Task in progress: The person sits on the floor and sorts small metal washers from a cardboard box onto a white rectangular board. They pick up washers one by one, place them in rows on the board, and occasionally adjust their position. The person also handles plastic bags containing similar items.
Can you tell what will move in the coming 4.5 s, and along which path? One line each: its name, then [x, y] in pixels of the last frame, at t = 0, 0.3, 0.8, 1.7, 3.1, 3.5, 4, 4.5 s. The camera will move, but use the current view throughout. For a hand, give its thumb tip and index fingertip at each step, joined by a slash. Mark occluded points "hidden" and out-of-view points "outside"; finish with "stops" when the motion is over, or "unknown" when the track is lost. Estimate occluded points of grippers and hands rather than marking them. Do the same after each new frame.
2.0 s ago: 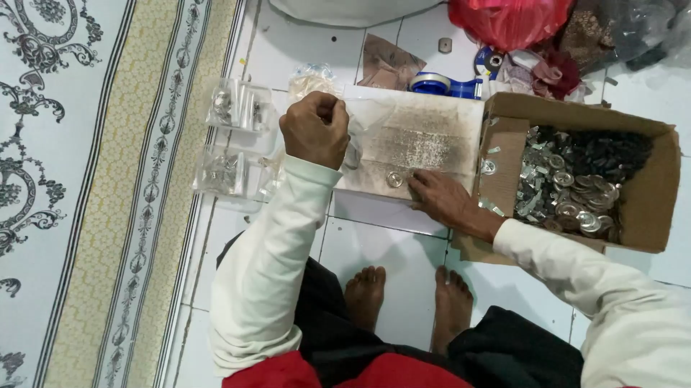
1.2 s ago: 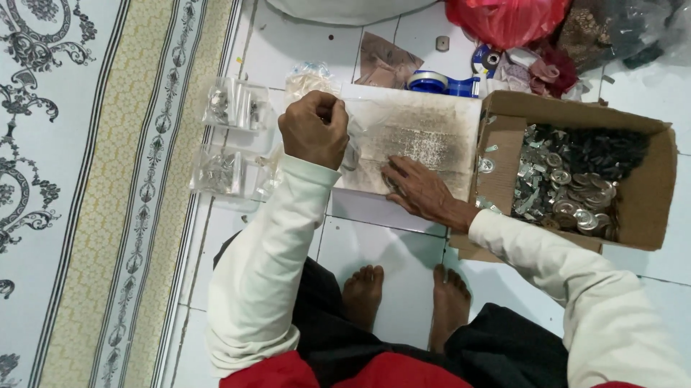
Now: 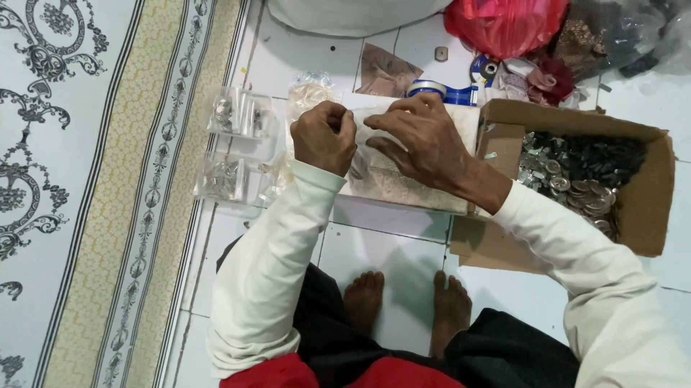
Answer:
clear plastic bag of washers: [366, 142] [368, 141] [391, 148] [406, 151] [413, 179] [407, 179] [408, 170] [411, 178]
left hand: [346, 114]/[347, 114] [345, 114]/[345, 98] [373, 133]/[371, 130] [379, 133]/[382, 131] [388, 223]/[380, 214] [385, 195]/[365, 194] [386, 202]/[367, 201] [380, 207]/[378, 195]
right hand: [371, 138]/[369, 125] [373, 136]/[382, 134] [405, 146]/[400, 148] [409, 171]/[422, 124] [427, 203]/[421, 186] [410, 185]/[401, 158] [430, 224]/[414, 190] [430, 210]/[417, 196]

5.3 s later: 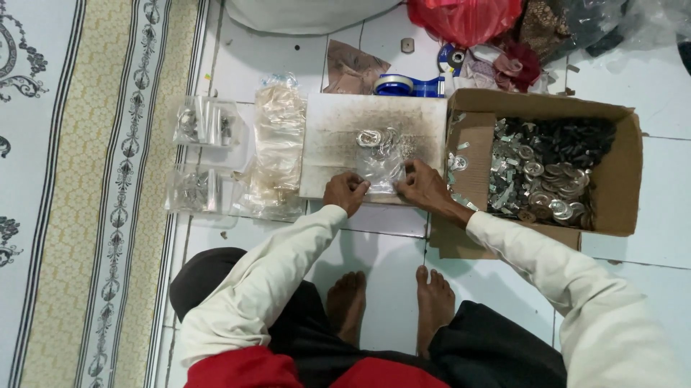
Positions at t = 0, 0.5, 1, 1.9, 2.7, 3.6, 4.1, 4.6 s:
left hand: [367, 183]/[360, 183] [366, 185]/[362, 190] [368, 190]/[358, 196] [371, 199]/[372, 198] [370, 193]/[374, 189] [371, 194]/[372, 187] [371, 185]/[372, 182] [368, 173]/[365, 164]
right hand: [394, 186]/[403, 168] [397, 183]/[408, 169] [395, 187]/[408, 172] [386, 203]/[385, 187] [396, 183]/[395, 186] [395, 187]/[390, 183] [396, 182]/[391, 177] [394, 175]/[397, 162]

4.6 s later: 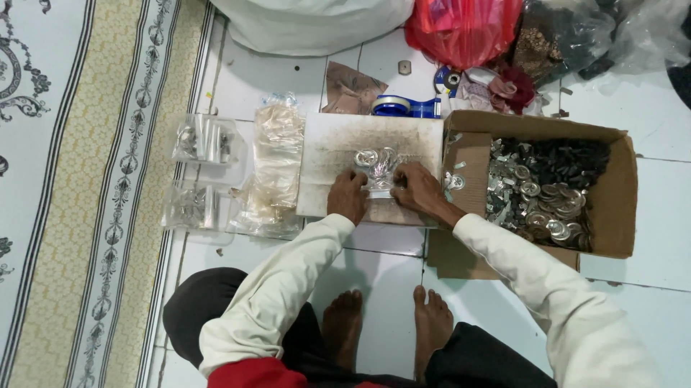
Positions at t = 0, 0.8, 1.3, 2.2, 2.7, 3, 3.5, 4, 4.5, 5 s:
left hand: [367, 192]/[364, 183] [376, 192]/[370, 182] [368, 180]/[360, 172] [387, 201]/[390, 182] stops
right hand: [393, 194]/[396, 181] [396, 185]/[398, 184] [398, 180]/[400, 178] [435, 102]/[429, 98] [426, 105]/[426, 105] [421, 101]/[433, 108] [432, 112]/[449, 108] [433, 107]/[447, 98] [447, 108]/[443, 97] [467, 84]/[469, 76]

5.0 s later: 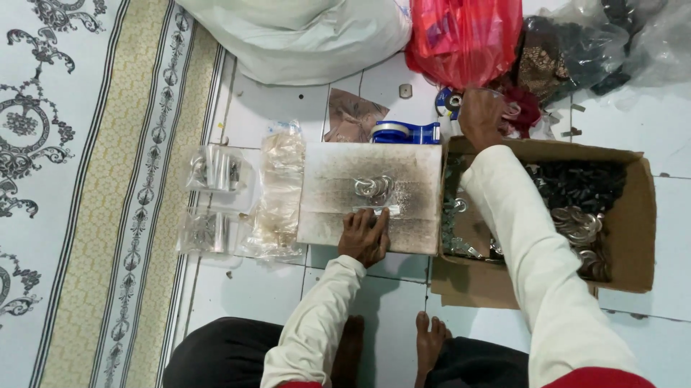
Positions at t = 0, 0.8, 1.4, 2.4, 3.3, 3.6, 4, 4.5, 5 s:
clear plastic bag of washers: [376, 195] [372, 199] [371, 199] [374, 194] [394, 188] [392, 200] [400, 194] [352, 159] [263, 229]
left hand: [382, 229]/[388, 211] [388, 231]/[386, 216] [388, 230]/[387, 219] [387, 230]/[390, 213] [385, 184]/[380, 162] [386, 199]/[376, 193] [397, 183]/[381, 172] [347, 160]/[339, 152] [247, 223]/[245, 217]
right hand: [469, 108]/[470, 100] [384, 203]/[372, 187] [381, 202]/[368, 184] [388, 199]/[385, 168] [398, 207]/[409, 215] [408, 200]/[410, 199] [396, 187]/[417, 177] [343, 175]/[348, 170] [257, 230]/[266, 231]

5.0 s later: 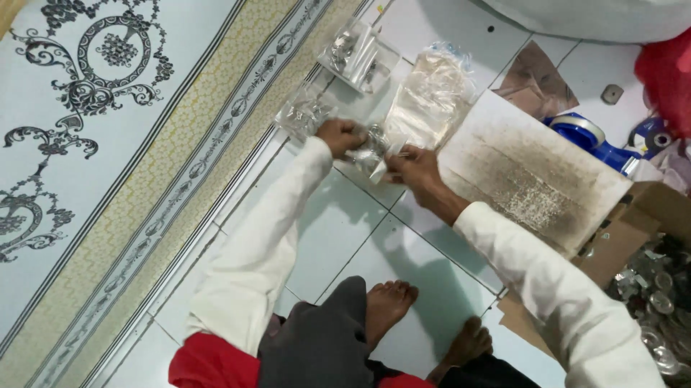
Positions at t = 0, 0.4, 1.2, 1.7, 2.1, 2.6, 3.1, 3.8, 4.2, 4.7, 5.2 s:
clear plastic bag of washers: [370, 151] [346, 153] [328, 138] [303, 113] stops
round metal washer: hidden hidden hidden hidden hidden hidden hidden outside [687, 311] [522, 139] [474, 109]
round metal washer: hidden hidden hidden hidden hidden hidden hidden outside outside [581, 186] [510, 126]
left hand: [369, 138]/[365, 130] [332, 148]/[332, 142] [322, 118]/[320, 110] [450, 205]/[453, 197] [602, 268]/[602, 265] [638, 330]/[639, 321] [639, 322]/[645, 318] [677, 337]/outside [671, 299]/[667, 293] [508, 134]/[507, 127] [466, 105]/[464, 100]
right hand: [383, 154]/[390, 160] [355, 160]/[358, 160] [369, 176]/[366, 170] [497, 226]/[492, 218] outside [684, 329]/outside outside outside outside [591, 185]/[599, 169] [512, 126]/[513, 115]

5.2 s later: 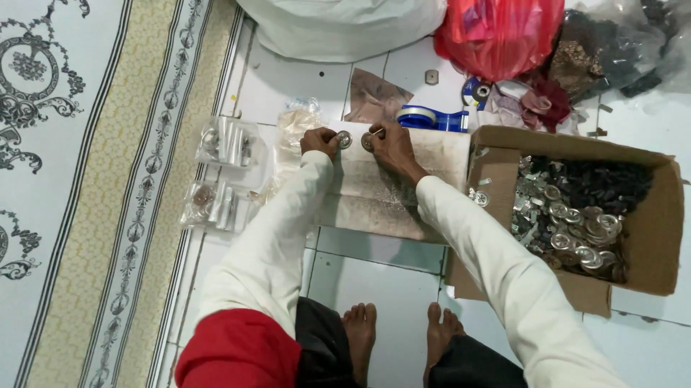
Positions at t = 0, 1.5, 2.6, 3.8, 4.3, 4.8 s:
round metal washer: hidden hidden [627, 197] [538, 167] [404, 152] [395, 149]
round metal washer: hidden hidden hidden [457, 176] [373, 150] [376, 148]
left hand: [339, 137]/[336, 134] [556, 247]/[563, 244] [561, 221]/[567, 218] [456, 172]/[460, 163] [369, 150]/[365, 146] [373, 148]/[367, 145]
right hand: [370, 140]/[367, 132] [638, 248]/[618, 237] [642, 195]/[640, 188] [548, 168]/[547, 161] [409, 147]/[407, 142] [401, 146]/[406, 137]

